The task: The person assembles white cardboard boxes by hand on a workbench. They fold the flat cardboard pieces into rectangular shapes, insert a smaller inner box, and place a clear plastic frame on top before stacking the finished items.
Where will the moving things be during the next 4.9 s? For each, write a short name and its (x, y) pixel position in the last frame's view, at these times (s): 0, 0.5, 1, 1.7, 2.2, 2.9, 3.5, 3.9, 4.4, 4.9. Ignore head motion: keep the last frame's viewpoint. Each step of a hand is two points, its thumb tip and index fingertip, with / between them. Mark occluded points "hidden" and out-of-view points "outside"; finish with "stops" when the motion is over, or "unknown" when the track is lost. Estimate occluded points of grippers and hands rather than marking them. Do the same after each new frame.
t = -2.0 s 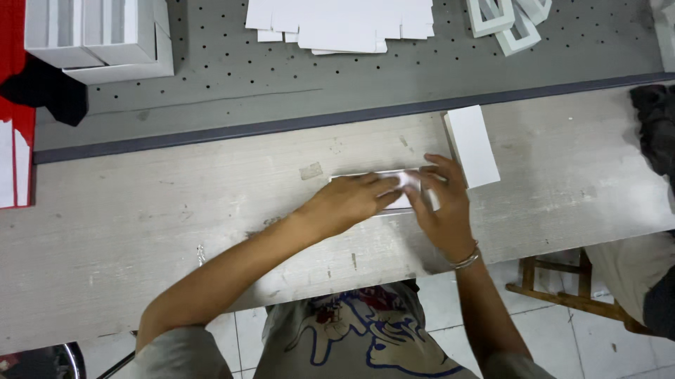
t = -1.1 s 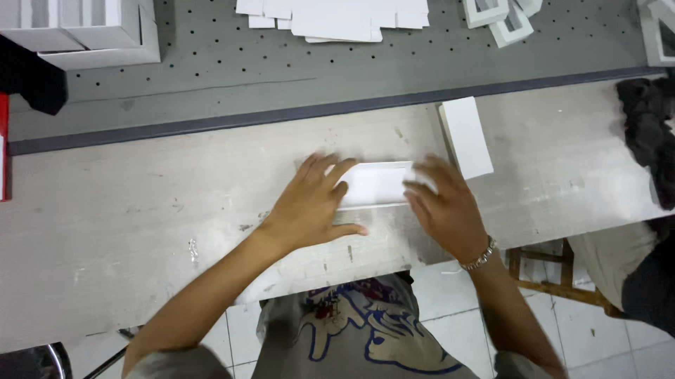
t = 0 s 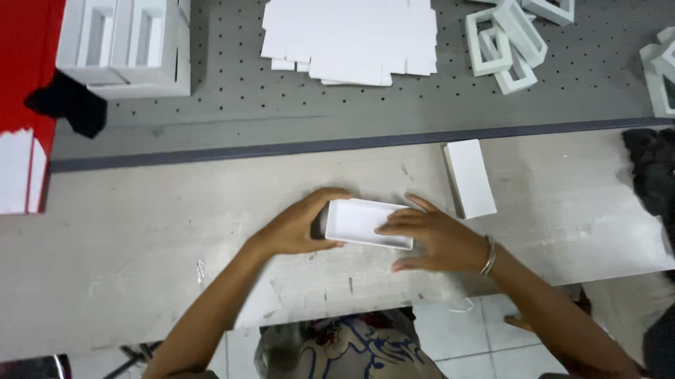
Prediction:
white open cardboard box: (369, 223) (382, 219) (390, 218) (376, 219) (373, 219) (376, 215) (372, 215) (374, 208) (373, 211) (373, 213)
white rectangular foam frame insert: (488, 42) (501, 42) (425, 184) (378, 216) (372, 218) (378, 214) (370, 213) (373, 204) (373, 210) (373, 214)
left hand: (340, 248)/(349, 198) (345, 246)/(353, 196) (381, 234)/(378, 151) (345, 238)/(347, 197) (350, 242)/(353, 203) (351, 230)/(363, 237) (344, 237)/(345, 191) (341, 226)/(347, 187) (339, 228)/(344, 205) (334, 211)/(341, 200)
right hand: (391, 272)/(379, 234) (474, 79)/(496, 67) (473, 172)/(450, 201) (402, 246)/(401, 199) (395, 235)/(402, 194) (421, 210)/(405, 185) (388, 236)/(390, 196) (398, 229)/(392, 198) (399, 227)/(389, 204) (401, 230)/(394, 212)

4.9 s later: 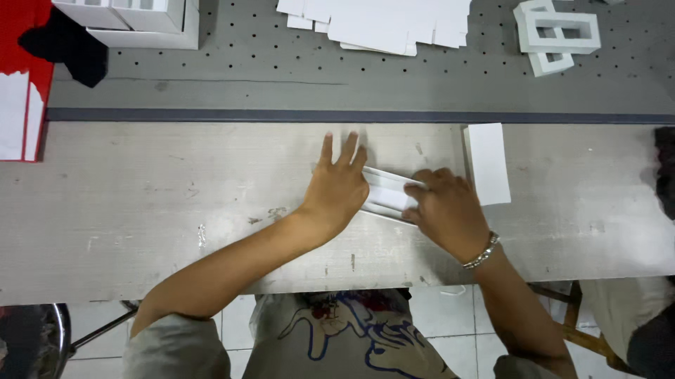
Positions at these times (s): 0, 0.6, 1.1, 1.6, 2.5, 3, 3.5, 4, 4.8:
white open cardboard box: (386, 194) (367, 211) (306, 181) outside outside outside outside stops
white rectangular foam frame insert: (386, 195) (373, 205) (317, 178) outside outside outside outside stops
flat white die-cut cardboard blank: (374, 19) (374, 19) (374, 19) (374, 19) (374, 19) (374, 19) outside outside (343, 184)
left hand: (344, 189)/(352, 177) (337, 252)/(348, 204) (308, 203)/(321, 197) outside outside outside (298, 212)/(293, 170) (299, 189)/(283, 143) (295, 237)/(323, 222)
right hand: (411, 213)/(405, 194) (386, 213)/(379, 181) (343, 188)/(328, 161) (386, 144)/(370, 130) (374, 144)/(361, 138) (371, 144)/(360, 141) (361, 55)/(353, 31) (452, 47)/(452, 34) (384, 263)/(378, 211)

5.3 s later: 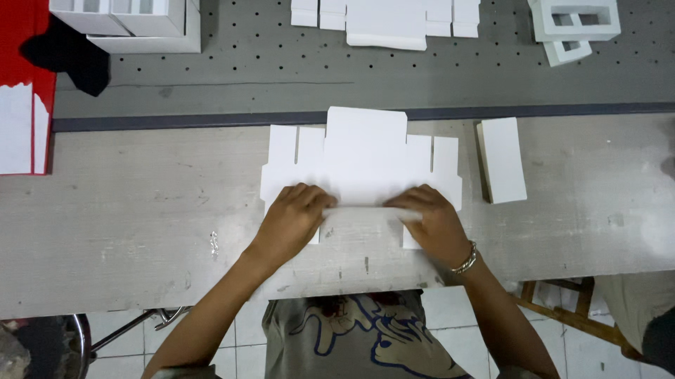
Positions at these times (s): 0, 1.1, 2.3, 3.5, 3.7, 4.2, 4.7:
left hand: (320, 211)/(331, 204) (367, 273)/(357, 188) (325, 222)/(337, 221) (371, 283)/(356, 215) (368, 284)/(352, 213) (345, 222)/(349, 203) (339, 193)/(356, 173)
right hand: (397, 212)/(383, 204) (385, 232)/(383, 180) (397, 232)/(386, 218) (354, 250)/(357, 212) (364, 252)/(358, 213) (375, 226)/(371, 200) (376, 192)/(376, 158)

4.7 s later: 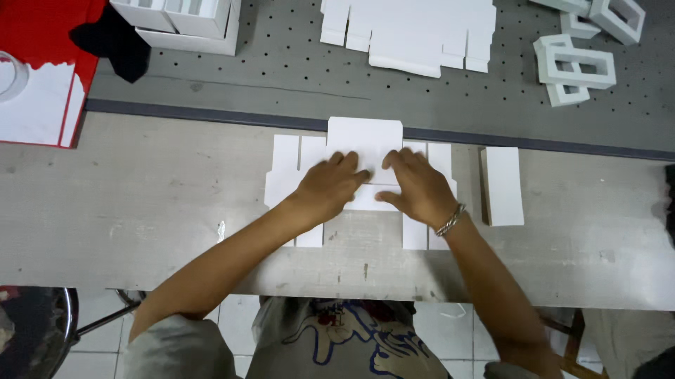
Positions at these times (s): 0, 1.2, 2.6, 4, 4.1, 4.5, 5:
flat white die-cut cardboard blank: (362, 191) (358, 193) (338, 183) (362, 187) (365, 190) (365, 187) (360, 183)
left hand: (347, 195)/(365, 178) (363, 216)/(363, 199) (331, 257)/(347, 225) (356, 238)/(355, 191) (362, 252)/(357, 190) (354, 275)/(347, 194) (351, 277)/(357, 189)
right hand: (382, 199)/(385, 167) (394, 152)/(399, 110) (387, 274)/(395, 247) (373, 235)/(380, 198) (362, 239)/(379, 197) (391, 230)/(394, 197) (341, 245)/(356, 189)

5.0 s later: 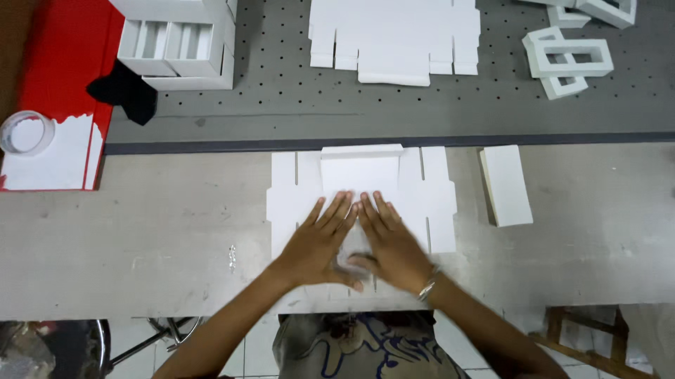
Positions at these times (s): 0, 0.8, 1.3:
left hand: (360, 295)/(358, 207) (334, 270)/(347, 255) (341, 254)/(355, 231)
right hand: (349, 263)/(358, 207) (396, 264)/(387, 253) (389, 243)/(384, 234)

